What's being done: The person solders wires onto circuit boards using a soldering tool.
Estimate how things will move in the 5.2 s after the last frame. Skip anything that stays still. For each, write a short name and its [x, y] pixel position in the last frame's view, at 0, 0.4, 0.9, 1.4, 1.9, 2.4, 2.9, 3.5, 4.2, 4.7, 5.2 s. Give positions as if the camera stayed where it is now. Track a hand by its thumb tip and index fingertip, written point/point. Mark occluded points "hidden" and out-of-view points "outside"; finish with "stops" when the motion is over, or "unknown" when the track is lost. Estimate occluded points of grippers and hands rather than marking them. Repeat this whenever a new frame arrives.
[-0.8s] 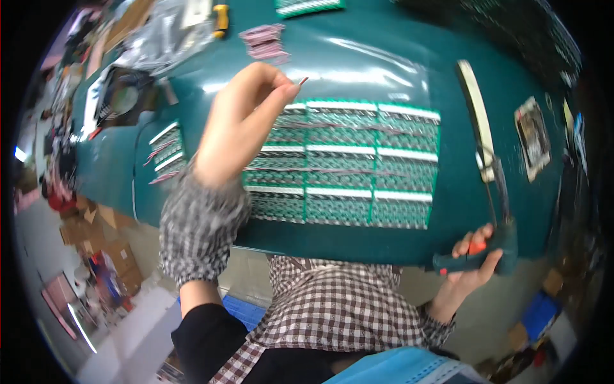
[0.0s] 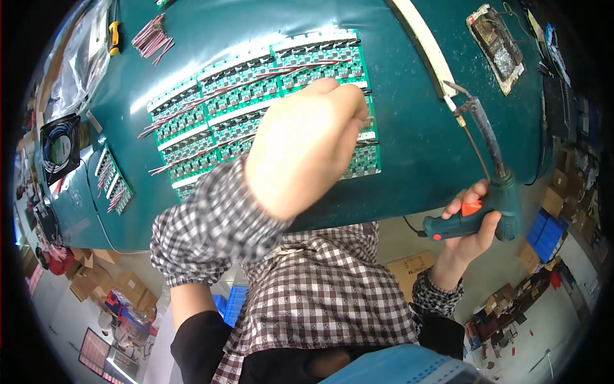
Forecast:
dark green soldering gun: [502, 184] [496, 182] [482, 184] [467, 185] [459, 188] [455, 191] [451, 191] stops
right hand: [499, 219]/[476, 186] [495, 219]/[473, 186] [478, 221]/[465, 190] [456, 225]/[454, 196] [445, 227]/[445, 195] [428, 232]/[455, 193] [423, 231]/[444, 200] [421, 229]/[438, 203] stops

